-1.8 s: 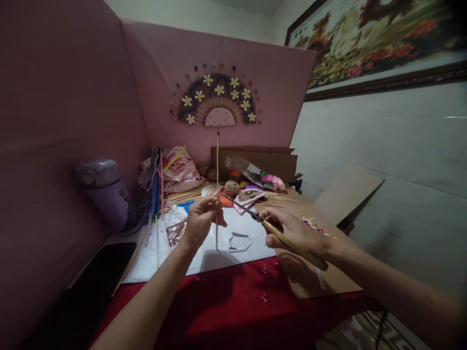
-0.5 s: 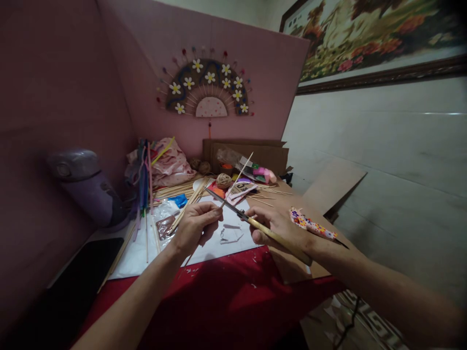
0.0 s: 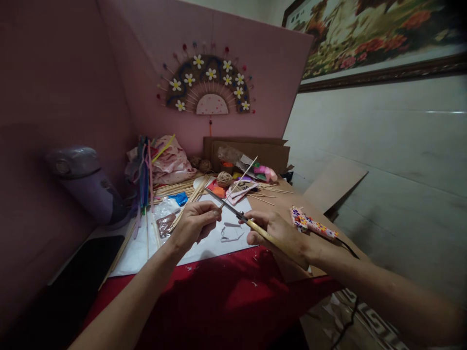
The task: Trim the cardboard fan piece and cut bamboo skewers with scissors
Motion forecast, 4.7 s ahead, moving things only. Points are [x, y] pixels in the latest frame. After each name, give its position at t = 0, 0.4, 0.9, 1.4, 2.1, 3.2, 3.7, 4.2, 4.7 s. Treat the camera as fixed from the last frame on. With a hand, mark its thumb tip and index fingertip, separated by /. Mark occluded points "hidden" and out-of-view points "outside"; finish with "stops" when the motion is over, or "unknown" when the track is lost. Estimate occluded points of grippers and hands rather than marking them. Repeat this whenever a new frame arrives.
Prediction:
gold-handled scissors: [255, 227] [253, 227] [249, 228] [251, 218] [235, 209] [240, 209] stops
bamboo skewer: [220, 207] [221, 207] [220, 208] [200, 234] [209, 224] [203, 202] [158, 202] [154, 235] [158, 237]
short bamboo stick: hidden hidden hidden [198, 241] [210, 229] [214, 220] [235, 183] [233, 187] [234, 192]
left hand: [222, 210]/[219, 220] [222, 211]/[220, 221] [222, 212]/[218, 223] [210, 200]/[211, 208] [196, 193]/[196, 197] [211, 204]/[207, 213] [166, 193]/[163, 201] [153, 211]/[148, 215] [187, 208]/[188, 210]
right hand: [241, 239]/[247, 235] [240, 243]/[243, 233] [235, 238]/[242, 235] [240, 224]/[248, 218] [240, 214]/[237, 207] [211, 222]/[216, 228] [235, 197]/[239, 200] [236, 202]/[241, 207] [236, 203]/[241, 208]

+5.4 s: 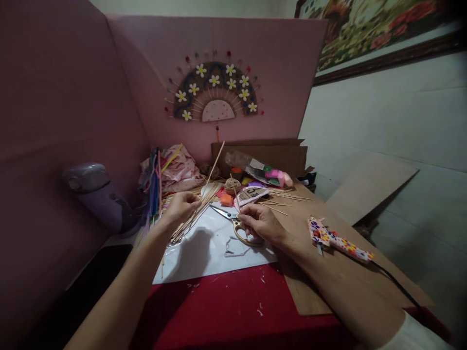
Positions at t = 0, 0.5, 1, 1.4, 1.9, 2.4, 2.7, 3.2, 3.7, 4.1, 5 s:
short bamboo stick: [238, 201] [240, 200] [241, 197] [238, 201] [235, 201] [222, 202] [221, 205] [220, 207] [210, 211] [213, 216] [216, 216]
bamboo skewer: [204, 190] [205, 184] [204, 211] [159, 180] [214, 187] [209, 184] [212, 178] [218, 181] [202, 185] [210, 188] [216, 186]
left hand: [201, 203]/[199, 208] [215, 208]/[211, 205] [213, 208]/[213, 201] [175, 184]/[179, 189] [225, 213]/[224, 218] [223, 215]/[223, 214] [223, 216]/[223, 221] [225, 220]/[222, 230] [213, 207]/[215, 205] [217, 209]/[217, 213] [219, 199]/[220, 202]
right hand: [239, 216]/[242, 220] [237, 220]/[238, 220] [239, 219]/[241, 219] [239, 219]/[241, 220] [231, 218]/[234, 218] [218, 218]/[220, 219] [218, 221]/[219, 222] [221, 226]/[216, 228] [216, 230]/[214, 231] [216, 231]/[217, 233] [219, 230]/[218, 232]

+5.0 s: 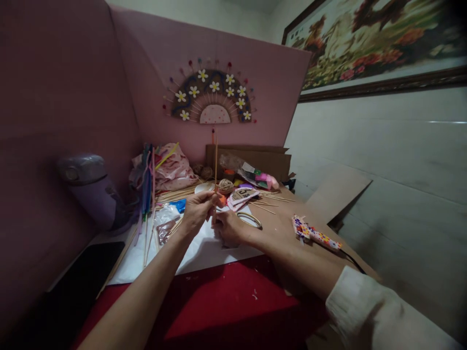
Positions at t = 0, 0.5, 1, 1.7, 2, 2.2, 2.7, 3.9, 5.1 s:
gold-handled scissors: [244, 219] hidden hidden [280, 227] [278, 227] [272, 228] [270, 229] [267, 235] [262, 238]
short bamboo stick: [215, 213] [214, 214] [215, 215] [214, 215] [213, 249] [206, 257] [203, 258] [202, 247] hidden
bamboo skewer: [215, 185] [213, 182] [212, 184] [214, 182] [222, 211] [225, 219] [226, 222] [226, 221] [228, 218]
left hand: [221, 196]/[221, 199] [220, 196]/[219, 204] [219, 195]/[218, 203] [222, 194]/[219, 203] [228, 207]/[225, 216] [231, 217]/[228, 228] [234, 220]/[230, 230] [232, 224]/[223, 235] [220, 226]/[221, 232]

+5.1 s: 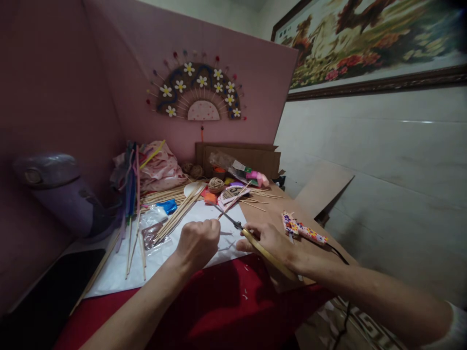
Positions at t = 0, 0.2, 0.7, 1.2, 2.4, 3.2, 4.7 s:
gold-handled scissors: [252, 238] [251, 236] [254, 234] [255, 235] [226, 226] stops
short bamboo stick: hidden hidden [191, 252] [190, 262] [186, 245] hidden hidden
bamboo skewer: [217, 219] [217, 219] [216, 221] [217, 222] [202, 205] [216, 212] [205, 213]
left hand: [210, 227]/[211, 233] [210, 226]/[211, 233] [221, 219]/[217, 231] [222, 224]/[216, 233] [207, 206]/[204, 216] [216, 216]/[208, 230] [213, 211]/[212, 220]
right hand: [234, 245]/[243, 243] [235, 245]/[242, 240] [242, 246]/[245, 238] [242, 249]/[243, 238] [232, 231]/[228, 224] [226, 211]/[222, 206] [234, 193]/[234, 200]

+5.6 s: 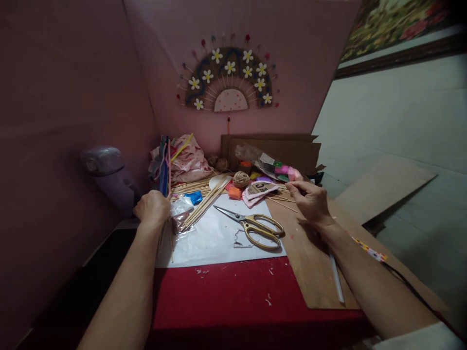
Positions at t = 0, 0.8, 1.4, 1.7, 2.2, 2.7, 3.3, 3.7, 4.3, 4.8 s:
short bamboo stick: hidden hidden hidden hidden [190, 199] [219, 208] [223, 207] [224, 207] [228, 203] [224, 210]
bamboo skewer: hidden hidden hidden hidden [215, 172] [252, 173] [245, 174] [239, 172] [234, 171] [226, 171]
left hand: [172, 197]/[164, 201] [183, 188]/[182, 191] [205, 208]/[204, 211] [202, 207]/[202, 212] [214, 194]/[212, 190] [235, 205]/[236, 204] [230, 197]/[241, 193] [232, 203]/[242, 193] [235, 208]/[244, 204] [228, 202]/[227, 209]
right hand: [288, 185]/[286, 185] [287, 185]/[284, 184] [283, 192]/[276, 186] [281, 192]/[276, 190] [275, 190]/[270, 190] [236, 194]/[238, 205] [233, 201]/[235, 213] [229, 211]/[232, 220] [225, 224]/[222, 226] [226, 225]/[224, 228]

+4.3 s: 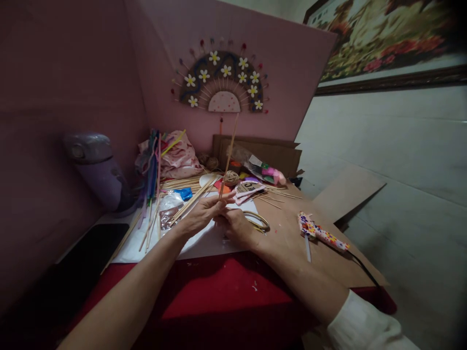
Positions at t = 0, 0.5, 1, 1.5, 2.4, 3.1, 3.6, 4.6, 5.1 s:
gold-handled scissors: [248, 219] [248, 219] [248, 219] [248, 219] [248, 219] [248, 219] [248, 219] [248, 219] [234, 221]
short bamboo stick: [220, 198] [216, 205] [214, 205] [214, 208] [215, 206] [218, 206] [216, 207] [212, 214] [210, 206]
bamboo skewer: [227, 168] [219, 168] [215, 167] [216, 171] [217, 170] [222, 170] [219, 170] [204, 171] [212, 169]
left hand: [228, 202]/[236, 200] [220, 197]/[219, 204] [223, 198]/[217, 204] [222, 190]/[225, 189] [222, 190]/[224, 193] [226, 191]/[227, 196] [224, 190]/[226, 194] [213, 184]/[215, 187] [219, 187]/[218, 191]
right hand: [216, 219]/[213, 221] [217, 221]/[214, 223] [219, 221]/[215, 225] [216, 222]/[214, 226] [228, 195]/[225, 192] [232, 193]/[229, 197] [234, 189]/[235, 195] [247, 212]/[246, 215] [251, 232]/[239, 213]

